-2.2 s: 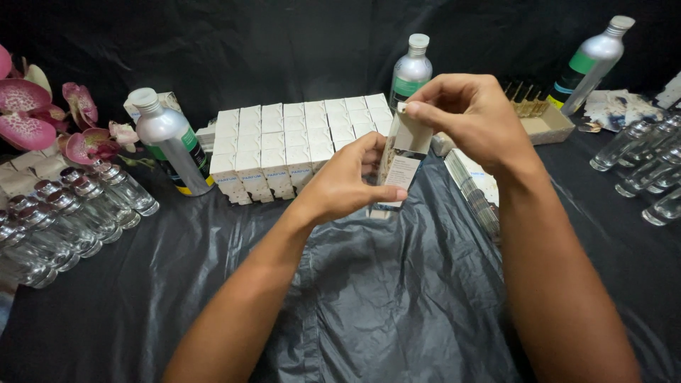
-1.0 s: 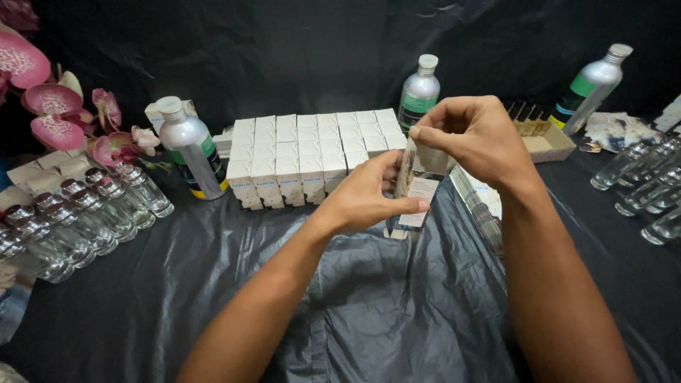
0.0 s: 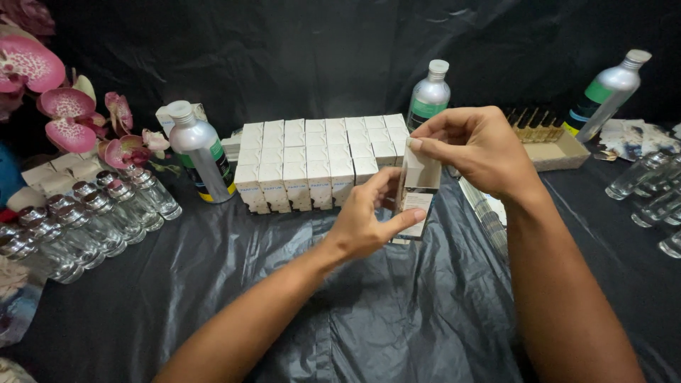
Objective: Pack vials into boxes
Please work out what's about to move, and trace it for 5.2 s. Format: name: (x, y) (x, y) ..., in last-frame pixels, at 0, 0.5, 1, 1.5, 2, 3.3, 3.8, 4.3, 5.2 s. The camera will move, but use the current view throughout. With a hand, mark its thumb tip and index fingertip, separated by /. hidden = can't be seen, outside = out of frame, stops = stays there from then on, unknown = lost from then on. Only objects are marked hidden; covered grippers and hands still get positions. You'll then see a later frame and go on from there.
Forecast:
small printed carton: (417, 194) (415, 201) (412, 200) (381, 164) (412, 196) (422, 206) stops
left hand: (424, 214)/(417, 180) (422, 222)/(401, 180) (419, 220)/(401, 177) (397, 178)/(363, 153) (411, 221)/(405, 166) (435, 229)/(423, 194) stops
right hand: (417, 147)/(412, 134) (406, 156)/(403, 149) (415, 174)/(403, 148) (401, 201)/(394, 156) (421, 224)/(409, 169) (414, 153)/(420, 161) (420, 153)/(416, 157) (435, 155)/(415, 152) (413, 154)/(416, 161)

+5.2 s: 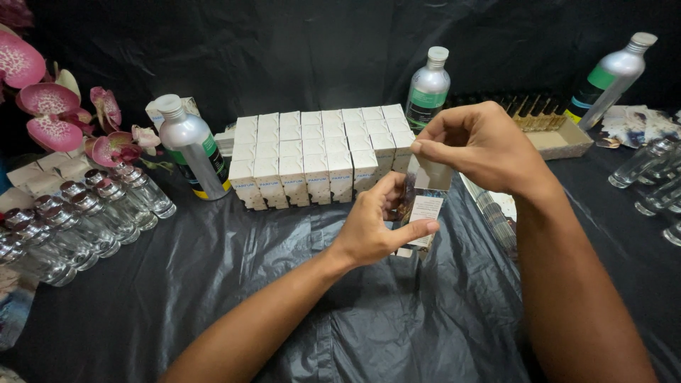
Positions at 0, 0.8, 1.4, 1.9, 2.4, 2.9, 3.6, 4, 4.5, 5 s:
small printed carton: (424, 205) (415, 189) (403, 184) (401, 192) (400, 194) (400, 195) (437, 195) (457, 184) stops
left hand: (437, 226)/(424, 190) (423, 207)/(405, 151) (414, 193)/(406, 148) (410, 189)/(387, 155) (411, 193)/(391, 144) (409, 187)/(401, 160) (428, 223)/(428, 171) (458, 208)/(443, 186) (460, 204)/(450, 176) (460, 198)/(449, 173)
right hand: (412, 147)/(415, 154) (423, 133)/(418, 118) (427, 149)/(412, 151) (410, 146)/(405, 145) (413, 153)/(408, 151) (414, 170)/(409, 165) (441, 195)/(436, 135) (482, 118)/(485, 118) (482, 122)/(474, 111) (487, 115)/(479, 112)

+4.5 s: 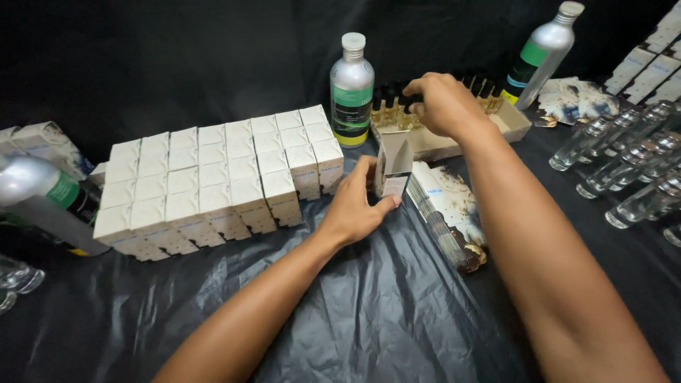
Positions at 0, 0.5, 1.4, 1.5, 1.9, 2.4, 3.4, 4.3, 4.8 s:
small printed carton: (393, 177) (392, 174) (341, 218) (340, 217) (336, 222) (332, 221) (334, 226) (331, 227) (338, 219)
amber vial with black cap: hidden (415, 112) (348, 194) (344, 203) hidden hidden hidden hidden hidden
left hand: (399, 198)/(386, 169) (398, 192)/(384, 166) (350, 234)/(336, 204) (351, 231)/(336, 206) (349, 234)/(336, 206) (344, 235)/(321, 179) (341, 223)/(336, 197) (341, 223)/(334, 203) (350, 238)/(339, 200)
right hand: (415, 105)/(407, 94) (419, 98)/(410, 95) (349, 177)/(347, 172) (345, 193)/(346, 183) (340, 213)/(343, 209) (338, 192)/(340, 181) (345, 186)/(338, 175) (337, 214)/(349, 212) (343, 226)/(350, 199)

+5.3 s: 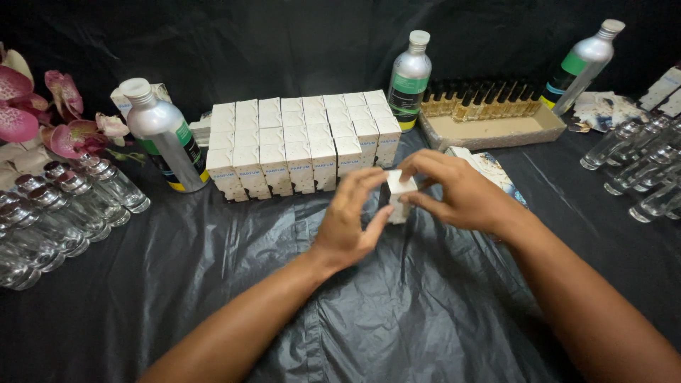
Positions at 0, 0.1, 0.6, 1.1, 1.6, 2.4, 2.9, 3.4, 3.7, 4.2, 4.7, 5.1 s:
small printed carton: (399, 197) (394, 179) (369, 161) (367, 162) (367, 161) (357, 155) stops
small printed carton: (494, 174) (494, 174) (494, 174) (494, 174) (494, 174) (494, 174) (499, 177) (514, 166) (530, 154) (523, 100) (363, 104) (326, 126)
left hand: (387, 207)/(389, 173) (376, 188)/(373, 160) (340, 173)/(339, 147) (340, 175)/(339, 147) (341, 176)/(338, 147) (349, 173)/(350, 156) (466, 183)/(462, 172) (479, 181)/(474, 179) (492, 168)/(483, 157) (477, 172)/(446, 123) (393, 193)/(372, 120) (381, 181)/(370, 144)
right hand: (402, 200)/(404, 184) (398, 182)/(401, 167) (373, 160)/(374, 148) (370, 181)/(381, 160) (368, 179)/(379, 161) (378, 170)/(398, 150) (487, 172)/(496, 164) (485, 181)/(500, 173) (505, 157)/(510, 159) (467, 155)/(468, 103) (371, 177)/(368, 117) (365, 162)/(378, 114)

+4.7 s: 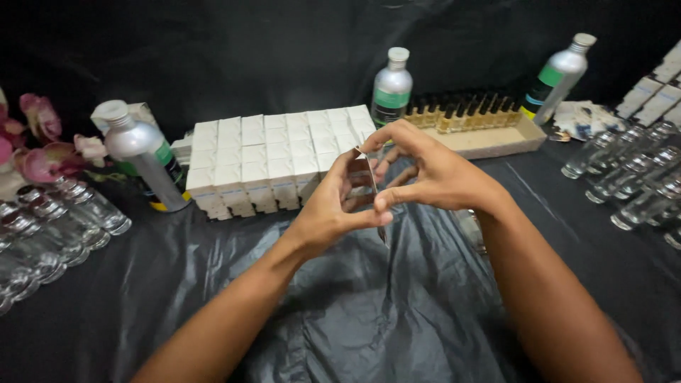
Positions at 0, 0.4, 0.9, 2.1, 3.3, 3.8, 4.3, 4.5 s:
small printed carton: (373, 189) (362, 187) (358, 177) (348, 162) (374, 193) (375, 199) stops
left hand: (394, 224)/(370, 149) (381, 211)/(368, 173) (352, 181)/(342, 189) (332, 164)/(328, 167) (378, 222)/(371, 186) (374, 223)/(369, 185) (376, 224)/(371, 188) (377, 226)/(371, 191)
right hand: (372, 210)/(366, 149) (364, 193)/(376, 144) (356, 173)/(383, 168) (365, 163)/(390, 110) (392, 114)/(385, 128) (384, 151)/(375, 142) stops

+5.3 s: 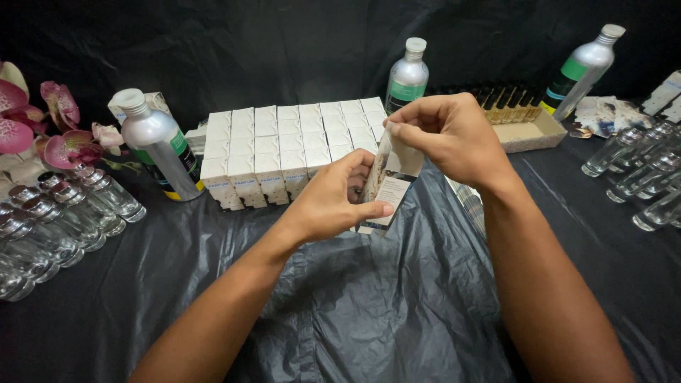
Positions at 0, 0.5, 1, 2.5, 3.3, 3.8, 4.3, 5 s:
small printed carton: (389, 182) (390, 182) (386, 181) (390, 187) (398, 193) stops
left hand: (391, 210)/(387, 173) (388, 211)/(385, 174) (389, 210)/(383, 173) (402, 215)/(390, 173) (410, 210)/(396, 179) stops
right hand: (394, 132)/(387, 125) (399, 134)/(387, 128) (398, 133)/(387, 125) (395, 131)/(390, 131) (408, 136)/(392, 134) (413, 136)/(393, 134) (414, 139)/(390, 136) (403, 146)/(392, 132)

